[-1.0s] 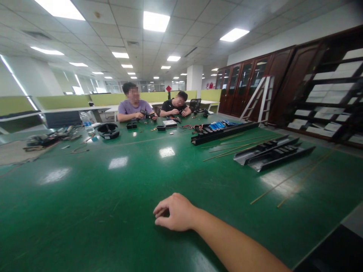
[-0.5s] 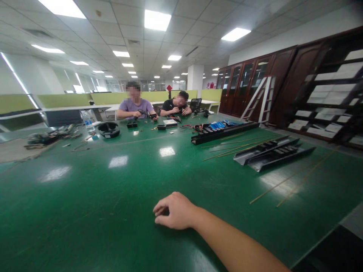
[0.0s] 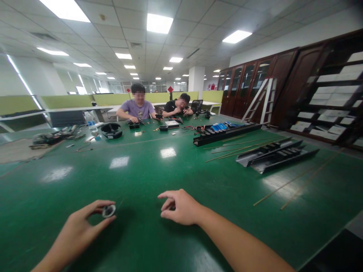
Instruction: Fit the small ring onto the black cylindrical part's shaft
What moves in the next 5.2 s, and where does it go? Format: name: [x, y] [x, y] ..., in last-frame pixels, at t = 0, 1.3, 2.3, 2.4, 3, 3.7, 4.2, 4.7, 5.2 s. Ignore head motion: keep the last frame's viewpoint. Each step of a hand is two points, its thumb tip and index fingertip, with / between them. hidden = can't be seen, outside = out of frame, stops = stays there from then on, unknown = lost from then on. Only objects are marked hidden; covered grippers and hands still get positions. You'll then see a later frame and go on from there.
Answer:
right hand: [163, 218]/[156, 199] [164, 218]/[160, 208] [163, 216]/[161, 211] [164, 216]/[162, 211] [164, 216]/[162, 211] [165, 216]/[163, 211] [164, 216]/[163, 211] [165, 214]/[165, 210] [167, 212]/[166, 208]

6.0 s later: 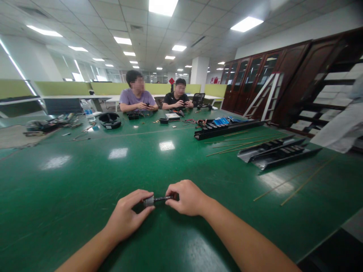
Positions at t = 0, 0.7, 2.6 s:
left hand: [151, 207]/[154, 196] [151, 206]/[152, 194] [139, 220]/[149, 208]
right hand: [167, 203]/[167, 200] [169, 202]/[169, 198] [160, 214]/[160, 210]

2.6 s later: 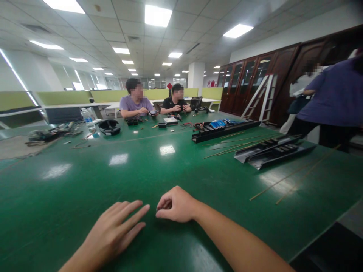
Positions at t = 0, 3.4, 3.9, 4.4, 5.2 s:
black cylindrical part with silver collar and shaft: hidden hidden hidden [100, 193] [150, 208]
right hand: [157, 216]/[157, 213] [162, 213]/[160, 213] [161, 213]/[160, 213] [162, 208]/[159, 204] [163, 213]/[158, 198]

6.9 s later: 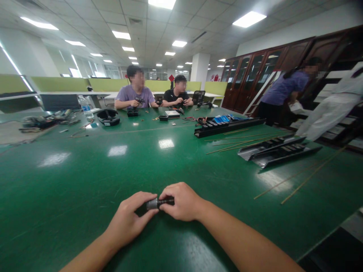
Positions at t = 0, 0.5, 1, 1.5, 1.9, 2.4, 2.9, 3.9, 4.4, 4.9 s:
left hand: [155, 210]/[157, 198] [154, 210]/[156, 198] [154, 209]/[156, 197] [153, 209]/[155, 197] [152, 207]/[153, 194] stops
right hand: [161, 208]/[159, 202] [162, 208]/[159, 202] [162, 208]/[160, 202] [161, 206]/[162, 201] [163, 204]/[164, 200] [165, 201]/[166, 198] [166, 201]/[167, 197] [168, 205]/[167, 200] [167, 207]/[166, 201] [159, 211]/[159, 206]

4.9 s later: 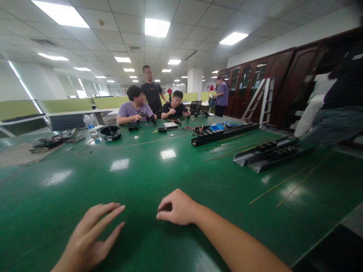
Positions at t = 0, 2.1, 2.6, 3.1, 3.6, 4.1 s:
black cylindrical part with silver collar and shaft: hidden hidden hidden [105, 204] [152, 208] [154, 209]
right hand: [158, 219]/[158, 214] [160, 217]/[160, 216] [160, 217]/[160, 216] [160, 216]/[159, 214] [164, 210]/[158, 191] [161, 215]/[157, 204]

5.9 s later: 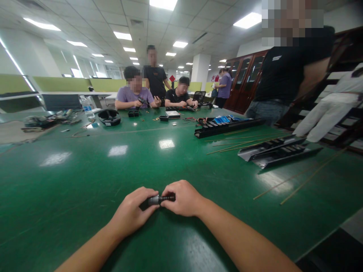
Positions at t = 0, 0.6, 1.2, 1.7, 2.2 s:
right hand: [163, 204]/[162, 199] [164, 203]/[165, 199] [167, 200]/[167, 197] [168, 199]/[168, 196] [169, 198]/[169, 195]

